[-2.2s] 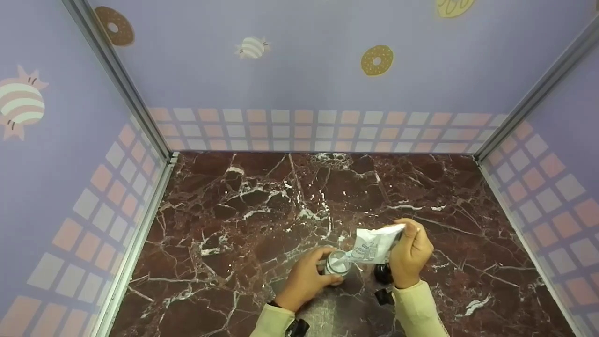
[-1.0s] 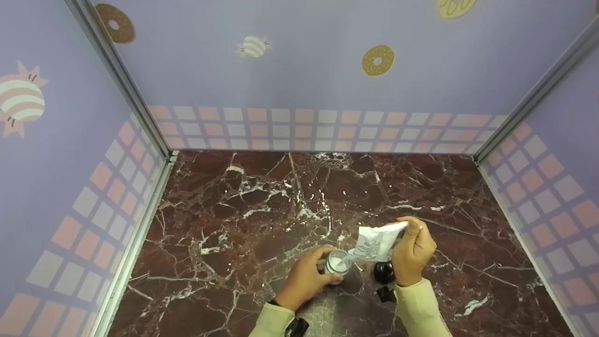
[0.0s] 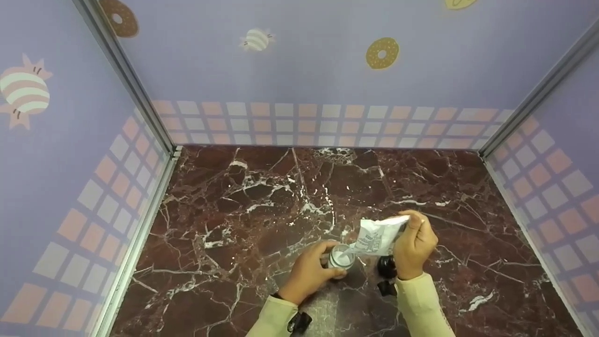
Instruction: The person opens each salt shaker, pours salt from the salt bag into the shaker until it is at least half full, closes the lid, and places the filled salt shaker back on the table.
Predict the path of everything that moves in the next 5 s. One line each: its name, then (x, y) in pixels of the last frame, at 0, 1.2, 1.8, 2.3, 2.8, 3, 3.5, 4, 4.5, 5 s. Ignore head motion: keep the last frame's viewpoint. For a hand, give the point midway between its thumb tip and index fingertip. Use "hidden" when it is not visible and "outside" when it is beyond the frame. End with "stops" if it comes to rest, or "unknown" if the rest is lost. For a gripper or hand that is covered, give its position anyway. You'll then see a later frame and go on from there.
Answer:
white salt bag: (377, 236) (384, 241) (394, 265) (393, 297) (376, 327) (370, 331) (394, 292) (435, 233) (429, 237) (428, 233)
left hand: (339, 254) (341, 251) (360, 266) (359, 290) (359, 313) (362, 316) (343, 277) (327, 267) stops
right hand: (404, 209) (417, 217) (425, 242) (422, 279) unknown

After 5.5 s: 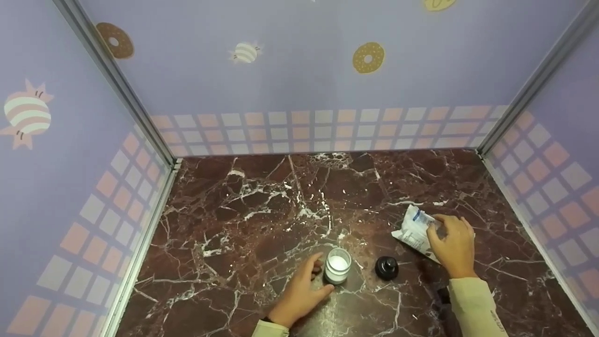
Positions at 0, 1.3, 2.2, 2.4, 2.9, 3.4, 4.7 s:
black salt shaker lid: (387, 268) (387, 268) (387, 268) (385, 269) (385, 269) (383, 268) (340, 260)
right hand: (429, 217) (429, 212) (389, 246) (378, 264) (380, 260) (377, 259) (336, 258)

